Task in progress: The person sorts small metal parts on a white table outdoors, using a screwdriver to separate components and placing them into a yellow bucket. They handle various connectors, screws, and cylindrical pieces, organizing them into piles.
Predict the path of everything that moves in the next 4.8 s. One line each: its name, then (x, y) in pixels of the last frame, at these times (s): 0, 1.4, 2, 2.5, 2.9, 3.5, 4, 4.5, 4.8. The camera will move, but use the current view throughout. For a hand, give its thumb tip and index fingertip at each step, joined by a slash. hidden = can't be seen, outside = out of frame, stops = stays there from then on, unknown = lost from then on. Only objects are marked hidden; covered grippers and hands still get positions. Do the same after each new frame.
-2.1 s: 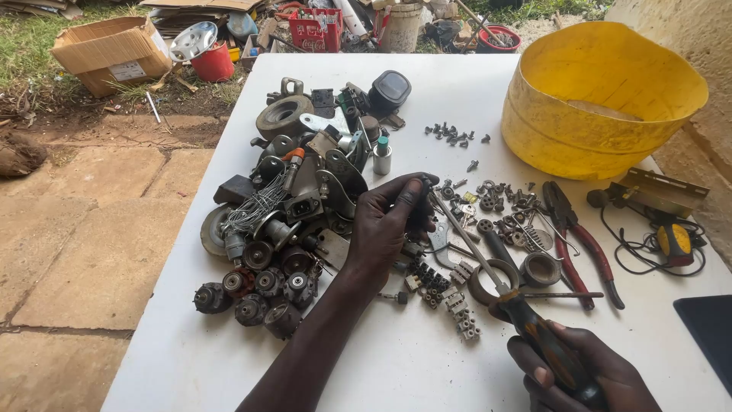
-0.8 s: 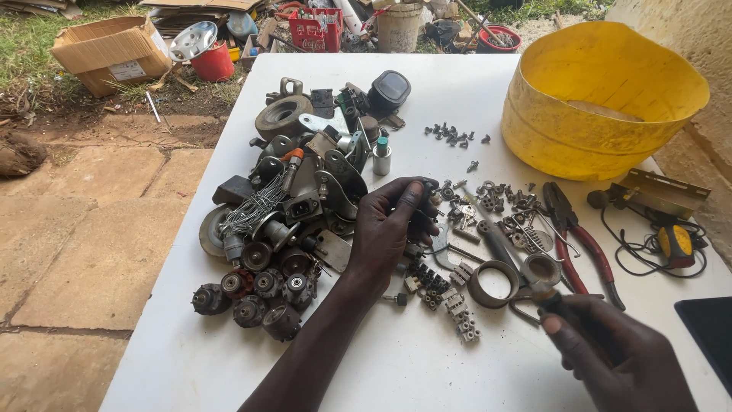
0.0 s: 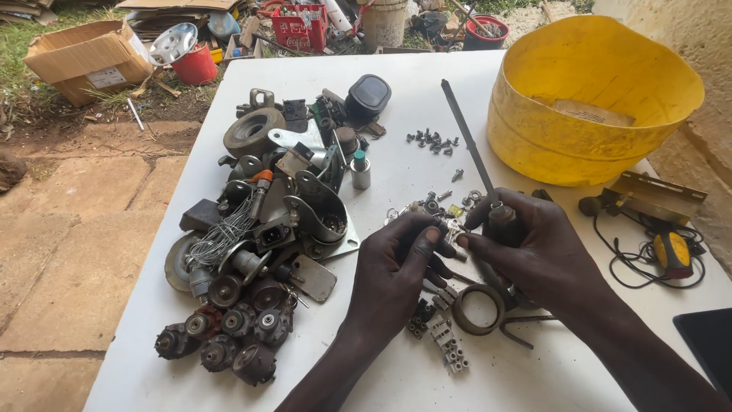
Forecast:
black and orange screwdriver: (500, 212) (550, 192) (538, 190) (508, 243) (512, 254) (512, 255) stops
small black connector piece: (441, 231) (406, 218) (409, 218) (382, 202) (380, 199) (383, 207) stops
left hand: (439, 230)/(448, 236) (402, 214)/(412, 221) (411, 216)/(422, 203) (378, 199)/(389, 190) (373, 193)/(391, 178) (383, 197)/(395, 186) (389, 200)/(395, 201) stops
right hand: (455, 241)/(467, 236) (513, 203)/(509, 207) (510, 208)/(511, 188) (515, 272)/(503, 240) (519, 279)/(506, 268) (520, 279)/(511, 278) (521, 287)/(511, 273) stops

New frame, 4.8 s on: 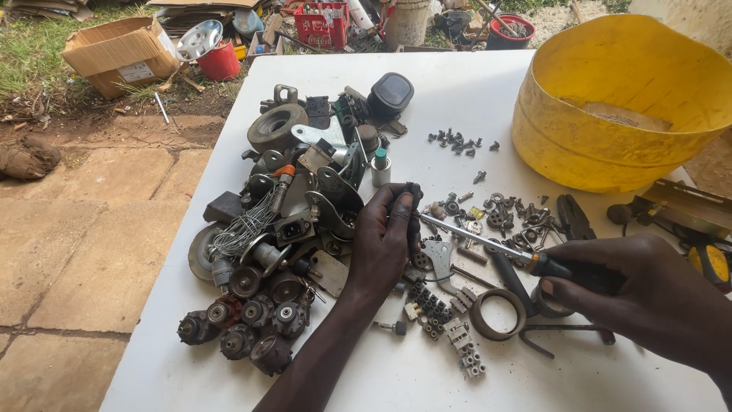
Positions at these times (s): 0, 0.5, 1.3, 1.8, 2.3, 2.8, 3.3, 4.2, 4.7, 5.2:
black and orange screwdriver: (540, 264) (542, 267) (540, 248) (535, 233) (537, 214) (539, 214) (540, 214) (540, 213) (541, 214) (543, 204)
left hand: (409, 196)/(423, 200) (411, 197)/(418, 202) (408, 193)/(417, 207) (400, 194)/(410, 204) (399, 194)/(406, 212) stops
right hand: (546, 294)/(536, 277) (574, 283)/(528, 266) (554, 275)/(552, 237) (664, 180)/(583, 202) (624, 209)/(622, 160) (663, 193)/(622, 171) (667, 187)/(616, 182) (665, 185)/(621, 214) (642, 193)/(628, 213) (636, 216)/(653, 183)

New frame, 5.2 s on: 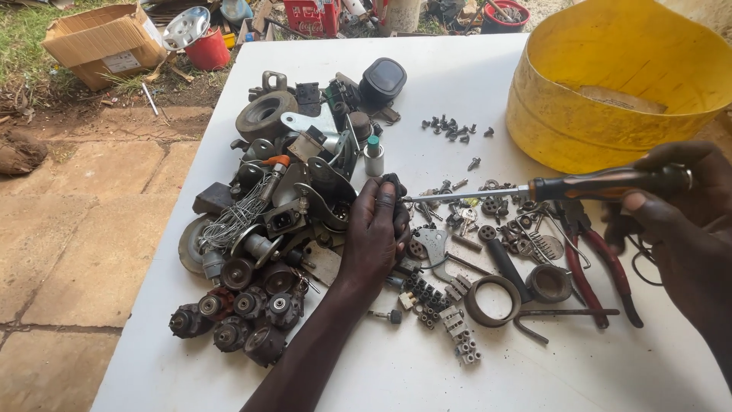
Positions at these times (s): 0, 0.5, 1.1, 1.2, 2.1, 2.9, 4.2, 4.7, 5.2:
black and orange screwdriver: (538, 190) (538, 193) (540, 192) (538, 195) (587, 191) (608, 185) (619, 286) (614, 314) (606, 323)
small black connector piece: (396, 191) (397, 191) (397, 191) (396, 191) (394, 194) (403, 204) (445, 222) (467, 227) (472, 229)
left hand: (392, 183)/(399, 203) (392, 183)/(399, 202) (393, 185)/(401, 203) (392, 184)/(400, 202) (406, 198)/(410, 198) (426, 201)/(432, 206) (438, 212)/(464, 228) (466, 224)/(480, 215) (466, 227)/(492, 212)
right hand: (630, 200)/(648, 167) (623, 216)/(629, 162) (648, 198)/(635, 147) (639, 187)/(614, 161) (700, 161)/(669, 166) (727, 148)/(687, 162) (521, 206)/(523, 219) (513, 230)/(512, 236) (500, 243)/(506, 248)

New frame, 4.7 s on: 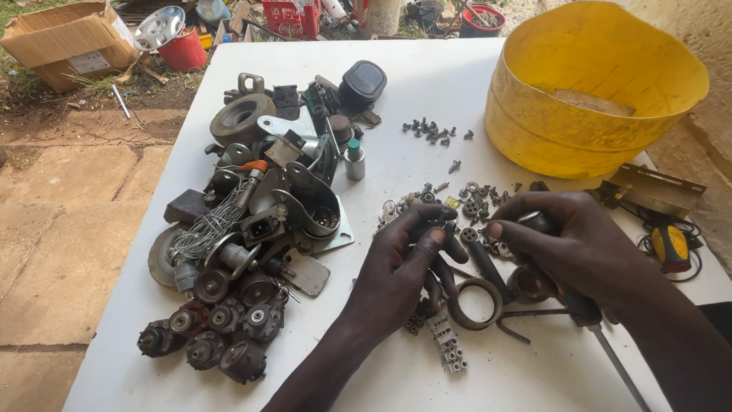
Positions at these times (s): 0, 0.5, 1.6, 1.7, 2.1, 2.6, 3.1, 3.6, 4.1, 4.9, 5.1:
black and orange screwdriver: (587, 315) (579, 325) (571, 321) (567, 325) (571, 325) (573, 317) (576, 318) (591, 296) (589, 300) (570, 342) (559, 343)
small black connector piece: (444, 232) (449, 234) (472, 241) (469, 237) (420, 208) (274, 186) hidden hidden hidden hidden hidden
black terminal block strip: (419, 315) (419, 315) (419, 315) (419, 315) (419, 315) (419, 315) (419, 315) (419, 315) (414, 301) (455, 240) (453, 237)
left hand: (443, 230)/(456, 220) (443, 233)/(468, 217) (459, 244)/(479, 237) (468, 246)/(480, 247) (410, 205)/(430, 187) (289, 170)/(311, 155) (281, 165)/(295, 154) (423, 297)/(443, 291) (424, 307)/(434, 309) (439, 234)/(437, 226) (443, 238)/(441, 232)
right hand: (489, 235)/(489, 240) (477, 247)/(483, 253) (484, 238)/(488, 245) (477, 245)/(488, 255) (481, 234)/(462, 232) (487, 226)/(466, 224) (492, 228)/(471, 228) (555, 179)/(527, 188) (554, 180)/(525, 190) (464, 268)/(451, 244) (451, 262)/(452, 264)

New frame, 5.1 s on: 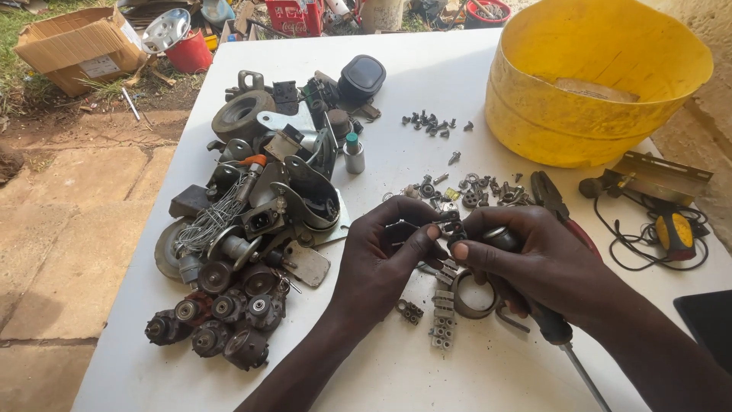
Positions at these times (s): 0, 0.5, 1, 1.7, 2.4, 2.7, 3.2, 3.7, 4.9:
black terminal block strip: (448, 227) (445, 228) (448, 227) (463, 243) (442, 227) (433, 222) (446, 227) (442, 242) (439, 231)
left hand: (439, 229)/(438, 222) (427, 224)/(425, 256) (441, 235)/(421, 253) (449, 247)/(473, 215) (438, 234)/(450, 214) (426, 224)/(431, 205) (453, 243)/(448, 225) (458, 252)/(455, 225) (446, 242)/(446, 222)
right hand: (449, 252)/(451, 255) (457, 247)/(443, 249) (459, 245)/(454, 266) (479, 241)/(461, 267) (470, 226)/(457, 260) (476, 224)/(478, 225) (464, 235)/(463, 237) (465, 235)/(455, 236) (468, 223)/(473, 252)

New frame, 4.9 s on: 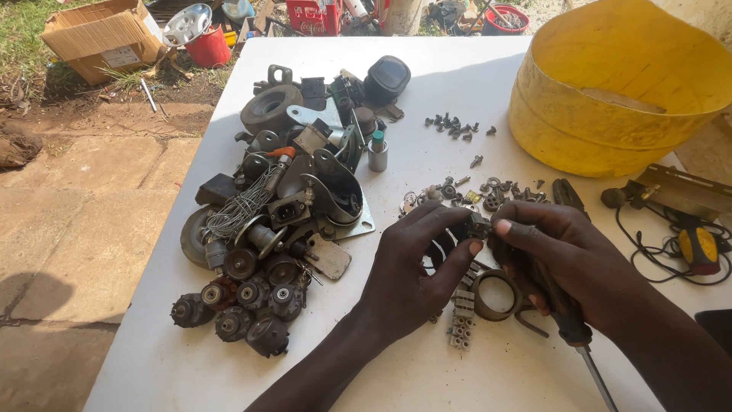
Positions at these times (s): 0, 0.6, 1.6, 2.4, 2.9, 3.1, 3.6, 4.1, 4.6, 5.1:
black and orange screwdriver: (575, 333) (581, 333) (581, 322) (584, 329) (585, 323) (586, 326) (609, 311) stops
black terminal block strip: (467, 231) (469, 233) (454, 224) (482, 228) (266, 101) (290, 121) stops
wide metal ring: (495, 295) (495, 295) (495, 295) (495, 295) (495, 295) (495, 295) (495, 295) (495, 295) (492, 283) (490, 229)
left hand: (476, 241)/(476, 222) (475, 241)/(476, 226) (451, 218)/(464, 208) (468, 236)/(475, 224) (267, 121)/(268, 109) (281, 123)/(282, 107) (419, 223)/(433, 214) (482, 382)/(512, 288) (468, 303)/(501, 250) (478, 243)/(489, 200)
right hand: (495, 225)/(499, 254) (489, 230)/(498, 257) (497, 227)/(491, 231) (503, 227)/(487, 218) (508, 222)/(481, 226) (507, 221)/(484, 230) (581, 183)/(552, 189) (617, 185)/(575, 190) stops

